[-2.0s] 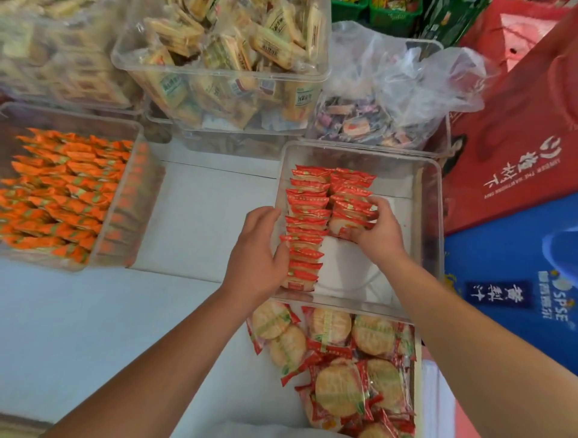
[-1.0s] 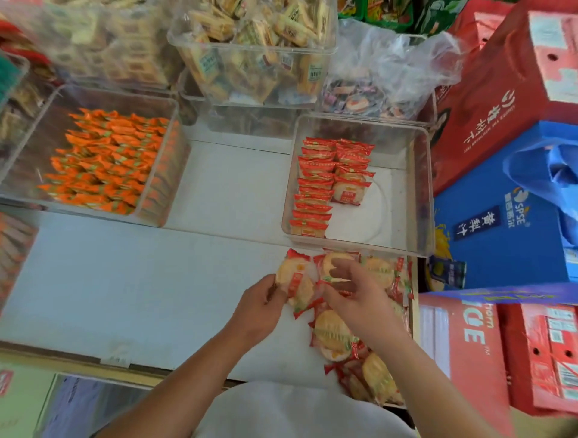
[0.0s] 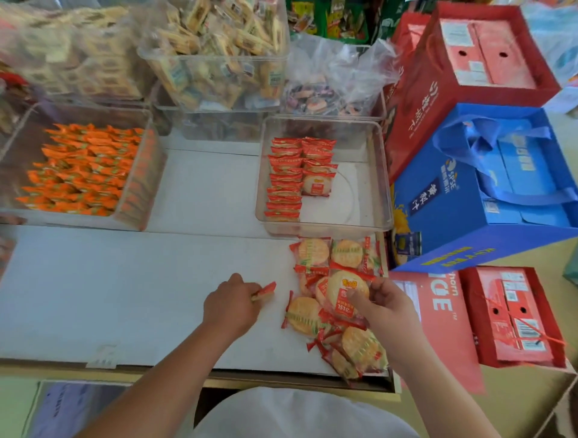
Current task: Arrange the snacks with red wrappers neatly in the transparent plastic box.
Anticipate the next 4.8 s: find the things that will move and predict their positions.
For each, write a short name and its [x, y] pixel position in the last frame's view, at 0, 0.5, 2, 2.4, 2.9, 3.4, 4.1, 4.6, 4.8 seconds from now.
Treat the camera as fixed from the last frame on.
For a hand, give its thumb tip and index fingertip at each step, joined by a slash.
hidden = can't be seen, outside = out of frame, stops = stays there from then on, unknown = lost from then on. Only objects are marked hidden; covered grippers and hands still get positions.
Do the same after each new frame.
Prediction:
red-wrapped round cracker packet: [263, 292] [261, 313] [357, 352] [349, 333] [327, 281] [325, 188] [318, 187] stops
red-wrapped round cracker packet: [305, 313] [305, 313] [283, 311] [307, 326] [321, 288] [320, 198] [316, 197] [316, 203] [316, 203]
red-wrapped round cracker packet: [347, 291] [315, 277] [359, 334] [355, 317] [332, 270] [330, 182] [320, 180] stops
left hand: [263, 297]/[261, 291] [261, 330]/[260, 303] [280, 316]/[279, 309] [300, 332]/[301, 314] [321, 290]/[326, 265] [301, 199]/[299, 181] [270, 198]/[269, 184] [302, 295]/[304, 285] [313, 321]/[304, 300]
right hand: [347, 289]/[355, 291] [313, 285]/[319, 273] [356, 338]/[375, 311] [343, 320]/[355, 300] [329, 273]/[345, 243] [323, 205]/[333, 178] [305, 196]/[331, 173] [338, 224]/[349, 215] [359, 303]/[364, 299]

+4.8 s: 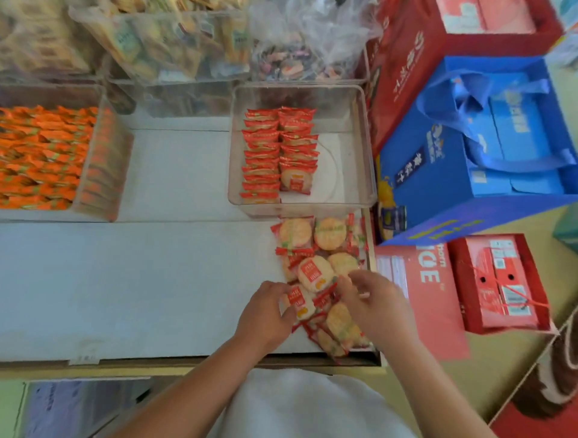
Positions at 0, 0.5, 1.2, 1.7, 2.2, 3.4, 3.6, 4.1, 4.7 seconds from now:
red-wrapped round cracker packet: [298, 303] [295, 313] [275, 324] [290, 343] [334, 330] [321, 299] [303, 282] [308, 168] [296, 179]
red-wrapped round cracker packet: [343, 321] [342, 319] [318, 301] [333, 340] [346, 323] [330, 289] [310, 272] [315, 162] [298, 171]
red-wrapped round cracker packet: [315, 273] [315, 273] [315, 273] [315, 273] [315, 273] [303, 307] [301, 293] [303, 177] [295, 194]
left hand: [296, 305]/[287, 283] [299, 318]/[287, 308] [283, 341]/[266, 320] [280, 354]/[273, 333] [328, 336]/[329, 321] [301, 319]/[292, 301] [305, 302]/[295, 283] [244, 191]/[240, 172] [248, 186]/[247, 173]
right hand: [341, 285]/[347, 280] [343, 325]/[357, 297] [313, 324]/[322, 328] [330, 329]/[339, 313] [340, 347]/[346, 321] [334, 287]/[331, 267] [310, 279]/[316, 246] [304, 181]/[311, 155] [295, 202]/[289, 170]

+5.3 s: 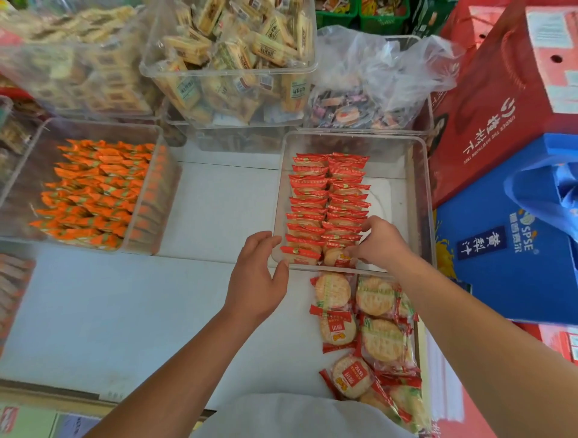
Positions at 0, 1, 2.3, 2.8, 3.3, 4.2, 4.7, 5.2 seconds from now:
red-wrapped round cracker packet: [352, 376] [351, 373] [277, 410] outside [356, 421] [391, 368] [359, 351] [387, 246]
red-wrapped round cracker packet: [379, 403] [371, 408] [337, 374] [337, 392] [368, 404] [399, 358] [371, 332] [396, 236]
red-wrapped round cracker packet: [332, 290] [332, 290] [332, 290] [332, 290] [332, 290] [336, 314] [339, 367] [378, 258]
left hand: [284, 261]/[279, 237] [352, 394]/[340, 351] [269, 420]/[268, 402] outside/[307, 411] [366, 415]/[364, 403] [324, 319]/[327, 311] [333, 361]/[336, 348] [339, 253]/[340, 247]
right hand: [342, 250]/[358, 229] [392, 427]/[403, 415] [329, 398]/[355, 372] [343, 415]/[351, 396] [367, 435]/[371, 398] [397, 372]/[411, 336] [372, 335]/[361, 309] [381, 256]/[387, 216]

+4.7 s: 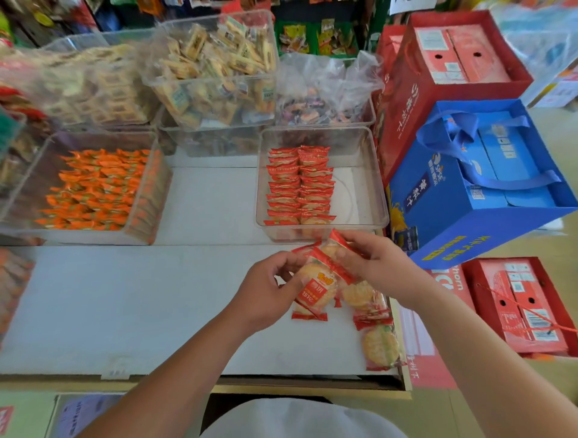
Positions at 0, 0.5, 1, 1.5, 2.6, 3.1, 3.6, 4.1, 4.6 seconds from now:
red-wrapped round cracker packet: [329, 266] [343, 190] [342, 165] [339, 166] [336, 162] [341, 157] stops
red-wrapped round cracker packet: [338, 255] [348, 182] [343, 158] [339, 160] [336, 155] [342, 151] stops
red-wrapped round cracker packet: [315, 283] [337, 200] [341, 171] stops
red-wrapped round cracker packet: [309, 309] [309, 309] [309, 309] [309, 309] [309, 309] [309, 309] [303, 324] [256, 323] [283, 332]
red-wrapped round cracker packet: [380, 346] [380, 346] [380, 346] [380, 346] [380, 346] [380, 346] [374, 345] [312, 329] [310, 338]
left hand: [309, 272]/[310, 263] [306, 195]/[307, 191] [307, 168]/[307, 161] [298, 167]/[302, 160] [292, 187]/[298, 178] [292, 290]/[294, 279] [305, 337]/[294, 307] [254, 327]/[246, 326] [276, 341]/[262, 328]
right hand: [335, 246]/[327, 233] [336, 191]/[339, 166] [344, 163]/[341, 149] [338, 173]/[338, 153] [339, 162]/[344, 153] [356, 256]/[358, 257] [369, 354]/[387, 332] [324, 345]/[316, 331] [322, 348]/[322, 325]

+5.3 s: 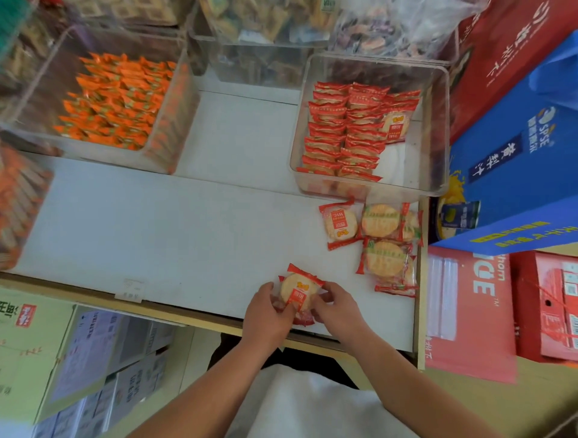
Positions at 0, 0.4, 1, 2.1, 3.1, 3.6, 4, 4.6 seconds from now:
red-wrapped round cracker packet: [299, 292] [340, 266] [404, 250] [402, 172] [395, 128] [400, 125] [407, 124] [407, 124]
red-wrapped round cracker packet: [305, 302] [347, 258] [415, 244] [418, 162] [397, 118] [402, 116] [410, 113] [410, 113]
red-wrapped round cracker packet: [340, 223] [340, 223] [341, 236] [384, 183] [392, 145] [395, 144] stops
red-wrapped round cracker packet: [386, 259] [386, 259] [386, 259] [386, 259] [386, 259] [386, 259] [386, 259] [335, 259]
red-wrapped round cracker packet: hidden hidden hidden [399, 270] [399, 270] [399, 270] [399, 270] [382, 271]
left hand: [297, 304]/[281, 288] [347, 284]/[335, 258] [343, 240]/[340, 199] [389, 175]/[381, 139] [348, 126]/[346, 111] [345, 162]/[347, 140] [359, 260]/[366, 241] [326, 264]/[324, 267]
right hand: [314, 296]/[316, 285] [346, 270]/[366, 248] [411, 255]/[427, 244] [403, 165]/[409, 135] [398, 136]/[400, 114] [396, 125]/[409, 104] [422, 210]/[418, 212] [385, 276]/[402, 269]

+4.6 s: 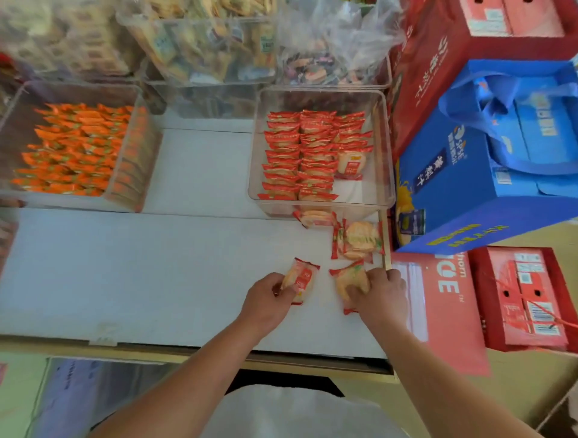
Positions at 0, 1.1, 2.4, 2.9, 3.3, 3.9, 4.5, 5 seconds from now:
red-wrapped round cracker packet: [316, 218] [316, 218] [316, 218] [319, 226] [302, 184] [337, 168] [353, 185] [357, 180]
red-wrapped round cracker packet: [300, 280] [260, 277] [373, 200] [367, 163] [349, 170] [354, 153] [356, 165] [356, 165]
red-wrapped round cracker packet: [350, 284] [319, 292] [381, 193] [374, 156] [351, 163] [354, 146] [355, 157] [355, 157]
left hand: [293, 285]/[292, 289] [246, 281]/[246, 265] [316, 234]/[313, 213] [318, 227]/[311, 228] [292, 194]/[287, 178] [330, 165]/[332, 147] [346, 178]/[348, 173] [354, 237]/[359, 233]
right hand: [352, 288]/[369, 279] [319, 303]/[332, 275] [372, 197]/[389, 178] [365, 158]/[378, 133] [351, 171]/[353, 158] [369, 161]/[371, 139] [381, 234]/[381, 234] [343, 314]/[348, 282]

